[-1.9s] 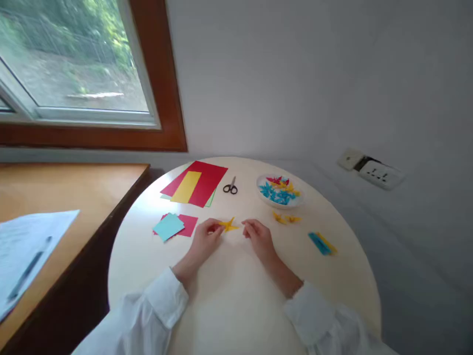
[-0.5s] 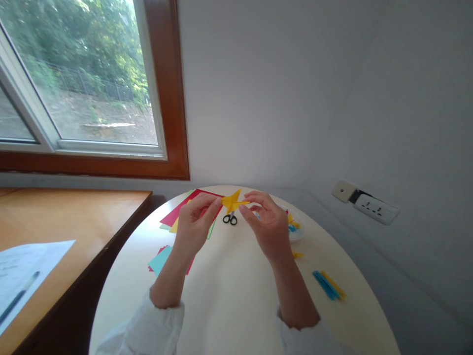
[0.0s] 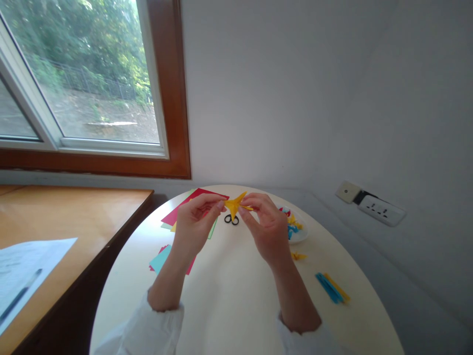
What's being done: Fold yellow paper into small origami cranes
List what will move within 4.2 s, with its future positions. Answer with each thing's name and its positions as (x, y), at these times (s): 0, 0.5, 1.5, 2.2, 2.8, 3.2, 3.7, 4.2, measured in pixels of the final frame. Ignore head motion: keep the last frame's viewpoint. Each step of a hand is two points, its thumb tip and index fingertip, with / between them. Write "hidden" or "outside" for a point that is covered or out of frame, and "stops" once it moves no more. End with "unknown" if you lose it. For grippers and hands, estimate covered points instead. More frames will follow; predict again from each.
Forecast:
yellow origami crane: (234, 205) (243, 210) (243, 218) (244, 214) stops
left hand: (226, 202)/(227, 202) (230, 218)/(235, 215) (234, 223)/(235, 224) (238, 217)/(233, 218) (236, 216)/(233, 216) (236, 213)/(231, 210) stops
right hand: (240, 208)/(240, 207) (236, 226)/(239, 207) (243, 220)/(244, 222) (243, 213)/(241, 214) (244, 210)/(243, 210) stops

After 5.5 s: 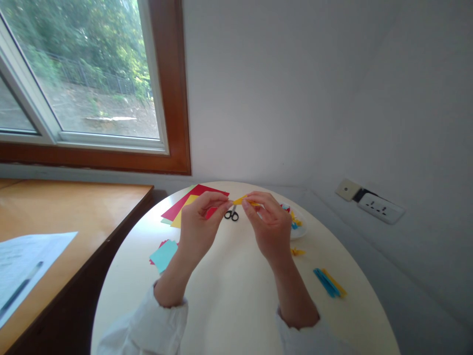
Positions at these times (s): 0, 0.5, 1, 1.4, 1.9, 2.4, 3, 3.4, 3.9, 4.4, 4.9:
yellow origami crane: (240, 201) (240, 200) (240, 201) (241, 201) (241, 201) (239, 201) (238, 200) (237, 200) (231, 198) (226, 204) (224, 209)
right hand: (245, 203)/(242, 204) (245, 203)/(242, 204) (245, 203)/(242, 205) (246, 203)/(243, 205) (246, 202)/(244, 204) (244, 203)/(241, 205) (244, 204)/(241, 205) (243, 204)/(240, 205) (239, 205)/(235, 203) (238, 208)/(230, 206) (234, 211)/(230, 206)

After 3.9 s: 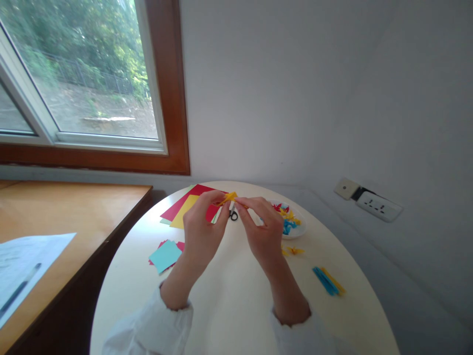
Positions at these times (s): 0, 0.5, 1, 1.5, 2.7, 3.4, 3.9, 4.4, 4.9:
yellow origami crane: (230, 197) (224, 203) (223, 208) (223, 207) (227, 205) stops
left hand: (227, 204)/(226, 199) (226, 208)/(234, 197) (224, 210)/(233, 206) (226, 212)/(229, 210) (230, 203)/(228, 203) (231, 203)/(229, 202) (232, 203)/(227, 208) (230, 203)/(227, 212) (233, 209)/(230, 203)

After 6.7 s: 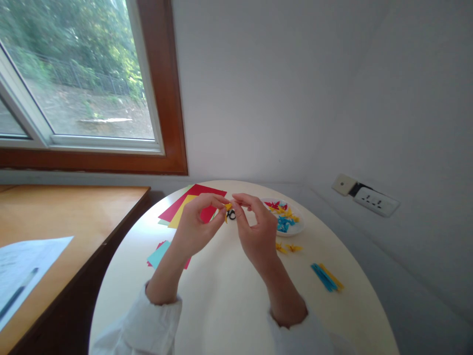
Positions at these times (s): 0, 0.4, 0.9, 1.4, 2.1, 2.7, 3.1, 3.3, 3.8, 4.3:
yellow origami crane: (227, 210) (226, 212) (222, 220) (225, 226) (228, 225) (231, 226) (225, 213) (225, 212) stops
left hand: (225, 210)/(227, 213) (226, 211)/(227, 210) (226, 213)/(228, 214) (228, 219)/(228, 221) (227, 219)/(222, 219) (230, 222)/(226, 219) (223, 211)/(219, 210) stops
right hand: (236, 204)/(230, 198) (233, 204)/(228, 195) (229, 208)/(223, 196) (225, 211)/(223, 198) (233, 213)/(232, 202) (230, 211)/(232, 194) (231, 216)/(231, 206) (230, 214)/(228, 211) (231, 210)/(229, 209) (230, 209)/(229, 209)

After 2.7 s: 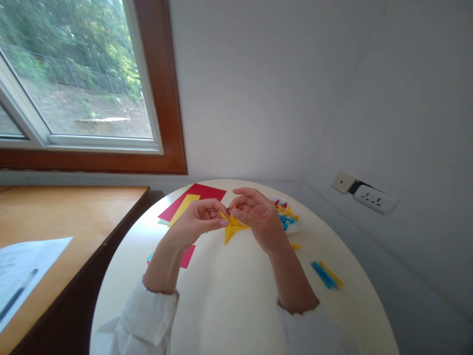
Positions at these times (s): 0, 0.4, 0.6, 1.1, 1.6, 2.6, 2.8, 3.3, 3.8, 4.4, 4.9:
yellow origami crane: (232, 225) (226, 212) (227, 211) (227, 209) (227, 207) (226, 205) (227, 205) (227, 202) (227, 201) (223, 202) (220, 200)
left hand: (231, 221)/(227, 218) (224, 211)/(220, 209) (225, 210)/(221, 207) (229, 210)/(225, 209) (226, 208)/(224, 207) (221, 206)/(223, 212) (221, 207)/(223, 212) (223, 199)/(221, 199) (218, 196)/(219, 198) (226, 203)/(227, 197) (224, 202)/(224, 198)
right hand: (232, 210)/(232, 193) (232, 215)/(232, 205) (231, 213)/(229, 210) (232, 209)/(230, 208) (231, 208)/(230, 209) (231, 207)/(228, 209) (231, 207)/(229, 210) (235, 202)/(230, 203) (237, 201)/(231, 200) (234, 204)/(229, 202) (225, 206)/(224, 198)

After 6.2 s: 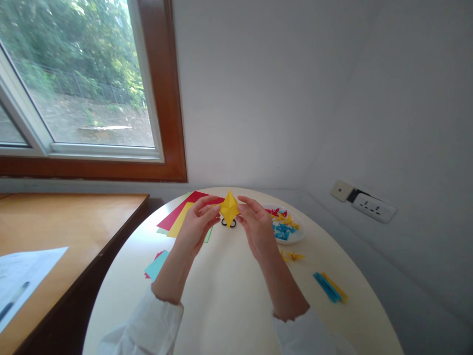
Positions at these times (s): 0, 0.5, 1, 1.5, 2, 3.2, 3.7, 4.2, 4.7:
right hand: (239, 205)/(236, 198) (239, 205)/(237, 201) (235, 205)/(231, 201) (233, 207)/(234, 207) (229, 209)/(231, 209) (227, 212)/(237, 212) (230, 213)/(233, 212) (236, 206)/(232, 204) (232, 208)/(230, 207)

